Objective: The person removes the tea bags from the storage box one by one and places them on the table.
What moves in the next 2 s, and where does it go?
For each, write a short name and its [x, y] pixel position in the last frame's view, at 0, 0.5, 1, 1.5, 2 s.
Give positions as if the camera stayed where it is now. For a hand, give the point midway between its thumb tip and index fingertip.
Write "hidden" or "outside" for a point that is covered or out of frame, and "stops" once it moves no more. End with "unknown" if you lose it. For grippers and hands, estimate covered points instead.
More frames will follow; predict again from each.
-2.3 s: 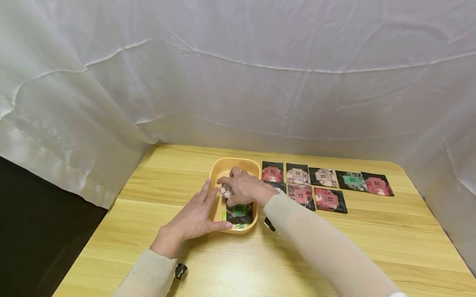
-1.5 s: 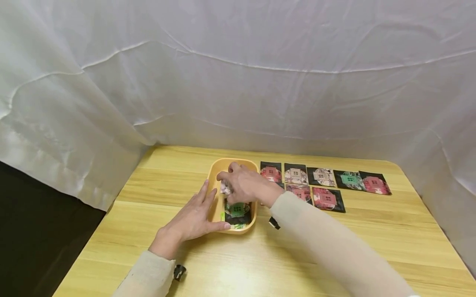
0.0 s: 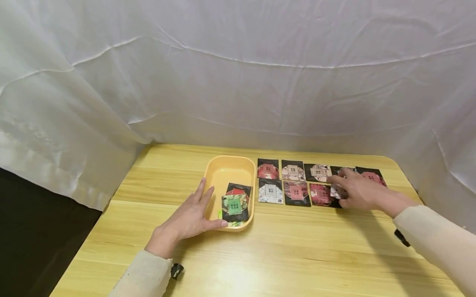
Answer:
pale pink and black tea bag: [338, 191] [350, 200] [350, 201] [356, 199] [363, 196]
right hand: [333, 191] [346, 200] [347, 200] [334, 194] [283, 183]

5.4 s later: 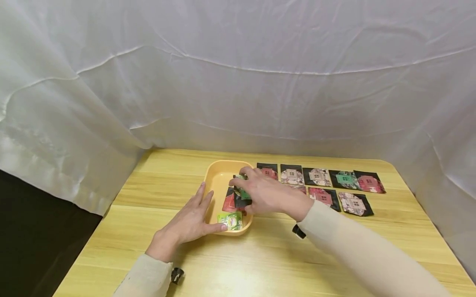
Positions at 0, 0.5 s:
green and black tea bag: [242, 195] [277, 195]
right hand: [239, 196] [272, 195]

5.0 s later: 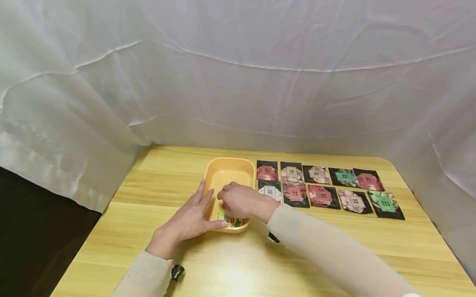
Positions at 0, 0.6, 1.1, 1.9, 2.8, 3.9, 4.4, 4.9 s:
lime green tea bag: [229, 218] [224, 206] [222, 207] [225, 204] [248, 182] [262, 221] [262, 220] [271, 220]
right hand: [224, 208] [226, 201] [220, 206] [222, 204] [245, 185] [261, 221] [262, 219] [262, 198]

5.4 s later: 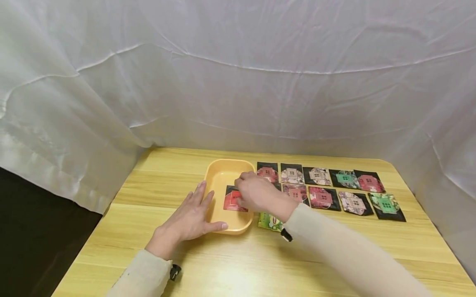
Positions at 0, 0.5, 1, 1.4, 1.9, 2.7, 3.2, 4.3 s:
red and black tea bag: [234, 199] [228, 199] [226, 206] [227, 209] [228, 206] [226, 206] [223, 214] [224, 207]
right hand: [239, 194] [232, 204] [231, 205] [231, 201] [224, 193] [228, 209] stops

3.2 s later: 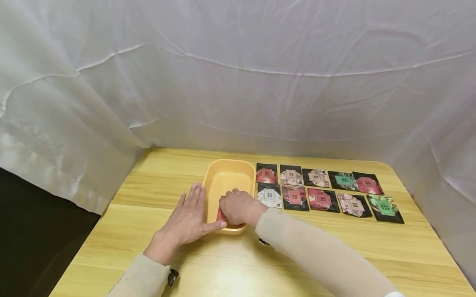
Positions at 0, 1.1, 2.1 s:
red and black tea bag: [222, 215] [224, 208] [232, 192]
right hand: [226, 214] [225, 212] [232, 192]

